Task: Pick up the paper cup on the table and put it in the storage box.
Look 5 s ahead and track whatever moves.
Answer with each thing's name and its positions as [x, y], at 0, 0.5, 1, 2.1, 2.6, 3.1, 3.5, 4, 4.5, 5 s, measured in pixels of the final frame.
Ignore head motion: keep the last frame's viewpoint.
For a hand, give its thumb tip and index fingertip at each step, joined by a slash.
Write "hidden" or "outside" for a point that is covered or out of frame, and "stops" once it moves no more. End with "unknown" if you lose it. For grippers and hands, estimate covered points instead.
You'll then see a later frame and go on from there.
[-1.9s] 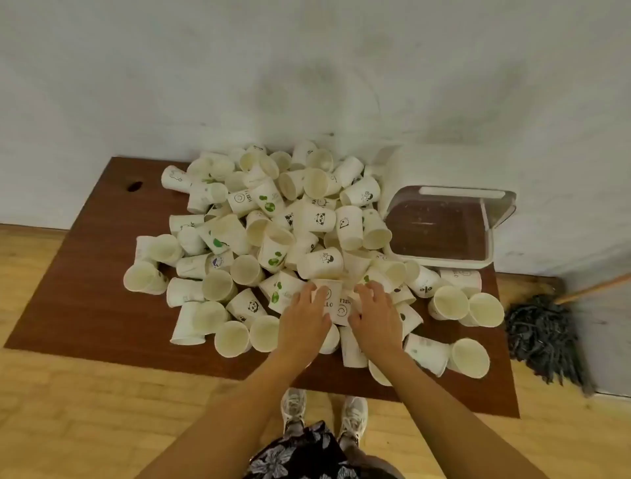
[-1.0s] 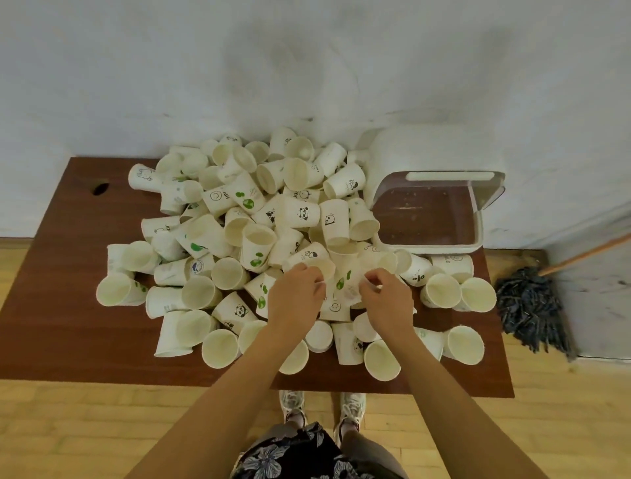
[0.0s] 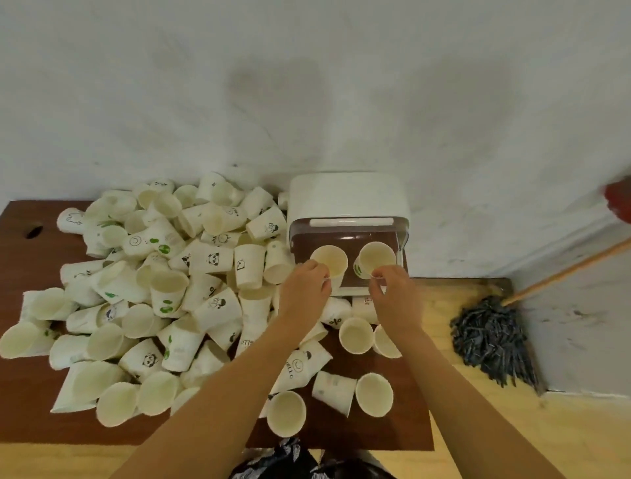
white paper cup: [329, 265] [341, 262] [348, 268] [348, 268] [348, 268] [348, 268] hidden hidden hidden hidden
paper cup with green leaves: [375, 261] [373, 269] [368, 272] [368, 272] [368, 272] [368, 272] hidden hidden hidden hidden
white paper cup: [356, 335] [356, 335] [356, 335] [349, 316] [336, 256] [336, 258] [342, 266] stops
white paper cup: [385, 342] [385, 342] [385, 342] [386, 326] [392, 255] [380, 264] [372, 271] stops
white paper cup: [286, 413] [286, 413] [286, 413] [286, 413] [286, 413] [286, 413] [286, 413] [286, 413] [294, 429] [303, 447]
left hand: [328, 278]/[326, 276] [339, 273]/[336, 275] [345, 286]/[343, 274] [359, 323]/[356, 319] [344, 269]/[345, 264] [338, 270]/[342, 268] [334, 277]/[337, 272] [314, 358]/[316, 353] [311, 410]/[307, 401] [299, 426]/[306, 416]
right hand: [374, 279]/[372, 275] [378, 277]/[375, 273] [378, 289]/[375, 281] [388, 334]/[386, 335] [385, 271]/[381, 264] [378, 278]/[373, 272] [373, 291]/[369, 283] [360, 354]/[357, 353] [353, 403]/[360, 401] [367, 413]/[365, 421]

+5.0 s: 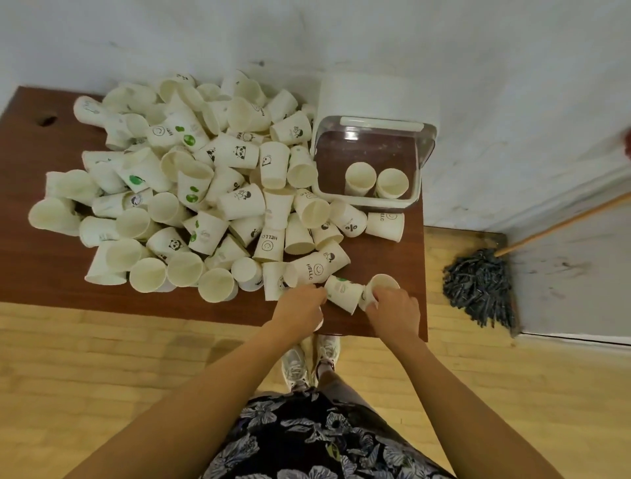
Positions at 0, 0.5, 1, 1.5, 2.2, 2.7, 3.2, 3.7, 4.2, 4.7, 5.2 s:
white paper cup: [317, 321] [319, 334] [352, 262] [378, 156] [389, 150] [379, 151] [379, 151] [379, 151] [379, 151] hidden hidden
white paper cup: [379, 290] [377, 311] [403, 250] [425, 173] [397, 177] [394, 178] [394, 178] [394, 178] [394, 178] hidden hidden
white printed paper cup: [312, 208] [312, 208] [312, 208] [312, 208] [312, 208] [322, 201] [333, 193] [365, 179] [360, 166] [363, 178] [363, 178]
paper cup with HELLO smiley: [385, 225] [385, 225] [385, 225] [385, 225] [385, 225] [385, 225] [389, 216] [412, 181] [413, 156] [400, 164] [399, 164]
left hand: [316, 303]/[322, 297] [318, 317]/[325, 313] [345, 250]/[352, 242] [370, 174]/[378, 163] [375, 176]/[376, 168] [324, 207]/[327, 190] [316, 181]/[323, 176] [350, 170]/[355, 170] [350, 164]/[353, 159] [348, 174]/[350, 172] [338, 224]/[337, 213]
right hand: [376, 299]/[375, 304] [374, 322]/[376, 328] [400, 263]/[403, 271] [426, 184]/[420, 184] [411, 184]/[406, 178] [399, 223]/[407, 222] [395, 219]/[396, 217] [414, 191]/[413, 193] [411, 174]/[407, 172] [398, 182]/[395, 174] [362, 225]/[350, 203]

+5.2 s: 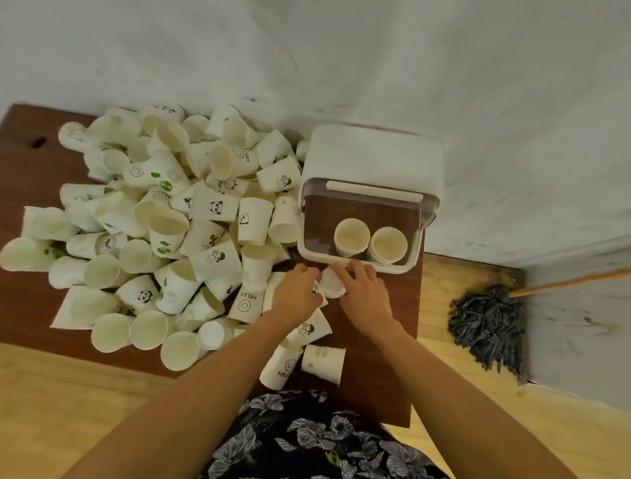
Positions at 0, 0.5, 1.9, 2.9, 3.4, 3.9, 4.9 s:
paper cup with panda print: [317, 294] [323, 291] [327, 261] [353, 228] [358, 241] stops
paper cup with panda print: [332, 281] [343, 285] [349, 293] [400, 241] [389, 252] stops
paper cup with panda print: [311, 328] [311, 328] [311, 328] [311, 328] [311, 328] [311, 328] [343, 259]
paper cup with green leaves: [323, 362] [323, 362] [323, 362] [323, 362] [323, 362] [322, 373] [401, 276]
left hand: [318, 293]/[320, 278] [323, 302]/[325, 275] [324, 274]/[325, 270] [347, 242]/[351, 237] [341, 273]/[344, 270] [315, 340]/[330, 311] [348, 274]/[347, 269]
right hand: [346, 295]/[335, 268] [343, 301]/[349, 270] [351, 295]/[353, 289] [398, 261]/[397, 256] [371, 285]/[369, 286] [333, 361]/[346, 363] [399, 285]/[396, 279]

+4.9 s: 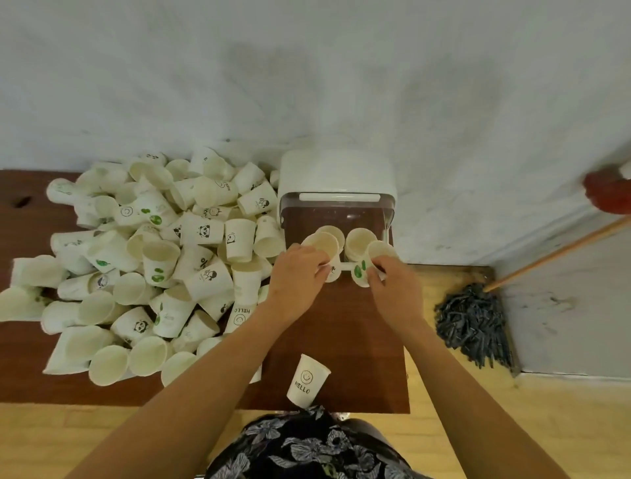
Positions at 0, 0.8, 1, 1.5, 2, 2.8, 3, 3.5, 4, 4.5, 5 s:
paper cup with panda print: [322, 254] [326, 225] [330, 226] [331, 238] [331, 242] [331, 242] [331, 242] [331, 242] [331, 242] hidden hidden
paper cup with green leaves: [374, 263] [368, 235] [362, 239] [358, 244] [358, 244] [358, 244] [358, 244] [358, 244] [358, 244] [358, 244] hidden
white printed paper cup: [254, 356] [254, 356] [254, 356] [254, 356] [254, 356] [247, 375] [243, 380] [285, 310] [325, 231] [332, 230] [331, 239]
paper cup with HELLO smiley: [309, 381] [309, 381] [309, 381] [309, 381] [309, 381] [280, 349] [284, 346] [314, 306] [385, 234] [375, 230] [365, 238]
paper cup with panda print: hidden hidden hidden hidden [273, 298] [296, 305] stops
left hand: [328, 264]/[327, 260] [334, 236]/[336, 231] [339, 234]/[338, 230] [335, 243]/[335, 238] [283, 308]/[283, 300] [254, 349]/[262, 331] [257, 341]/[265, 334] [291, 307]/[293, 305] [328, 245]/[330, 241] [335, 240]/[338, 236] [336, 247]/[336, 242]
right hand: [372, 267]/[370, 263] [368, 245]/[362, 241] [366, 247]/[360, 242] [367, 256]/[361, 251] [317, 333]/[322, 325] [300, 347]/[305, 350] [304, 344]/[311, 348] [326, 304]/[325, 299] [377, 249]/[376, 240] [372, 246]/[367, 241] [366, 254]/[359, 251]

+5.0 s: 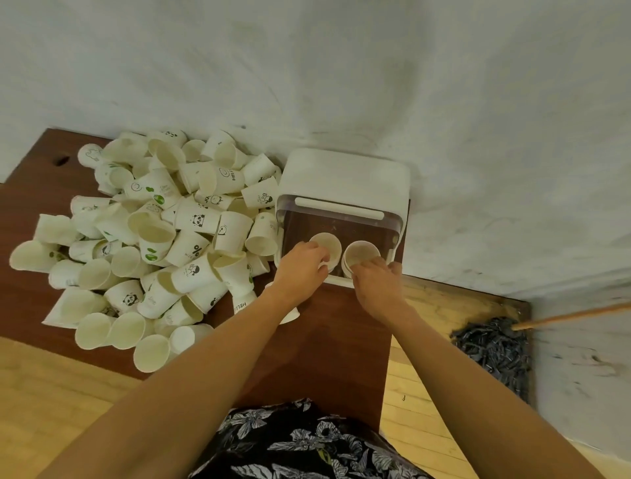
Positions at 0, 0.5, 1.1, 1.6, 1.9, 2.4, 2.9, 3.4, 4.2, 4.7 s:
white paper cup: [234, 273] [234, 273] [237, 268] [241, 277] [259, 270] [302, 237] [321, 238] [324, 245] stops
paper cup with panda print: [289, 313] [289, 313] [288, 302] [291, 302] [304, 289] [357, 261] [375, 246] [364, 255] stops
left hand: [325, 262]/[328, 256] [293, 273]/[294, 267] [231, 277]/[230, 259] [233, 269]/[234, 271] [251, 263]/[253, 264] [297, 254]/[299, 252] [316, 253]/[317, 251] [324, 257]/[324, 254] [331, 262]/[329, 254] [333, 262]/[325, 248]
right hand: [359, 275]/[354, 269] [331, 274]/[328, 267] [289, 307]/[300, 309] [288, 301]/[293, 296] [300, 292]/[305, 281] [352, 277]/[366, 254] [369, 264]/[367, 253] [357, 272]/[356, 267] [357, 272]/[353, 263] [352, 268]/[353, 257]

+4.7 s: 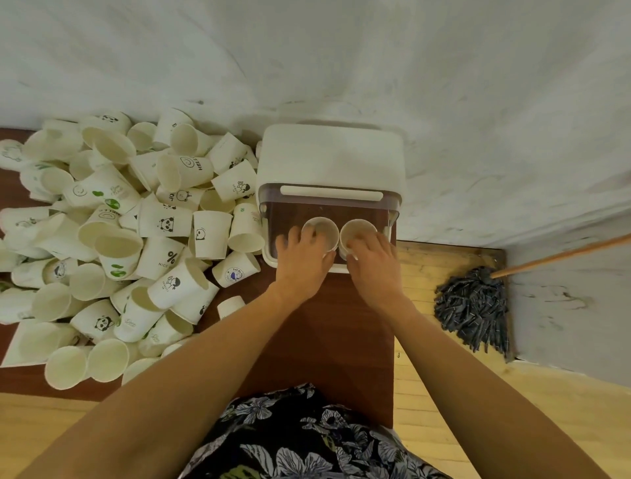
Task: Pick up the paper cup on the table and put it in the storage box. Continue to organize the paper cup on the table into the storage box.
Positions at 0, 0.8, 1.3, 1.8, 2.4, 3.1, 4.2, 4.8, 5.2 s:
white paper cup: [320, 235] [321, 238] [319, 212] [321, 205] stops
paper cup with panda print: [358, 236] [355, 237] [355, 218] [357, 212] stops
paper cup with panda print: [175, 284] [175, 284] [175, 284] [175, 284] [175, 284] [175, 284] [203, 264] [300, 236] [312, 235]
paper cup with HELLO smiley: [231, 306] [231, 306] [231, 306] [231, 306] [231, 306] [231, 306] [240, 300] [354, 238] [356, 244]
left hand: [330, 251]/[318, 236] [332, 254]/[311, 216] [331, 229]/[303, 200] [331, 215]/[313, 214] [324, 226]/[310, 209] [227, 277]/[226, 260] [199, 271]/[198, 267] [302, 248]/[306, 241] [314, 244]/[317, 239]
right hand: [352, 255]/[351, 242] [340, 253]/[371, 226] [339, 231]/[371, 215] [343, 228]/[367, 216] [347, 223]/[368, 213] [265, 302]/[269, 298] [259, 292]/[265, 281] [352, 249]/[349, 244] [355, 260]/[350, 254]

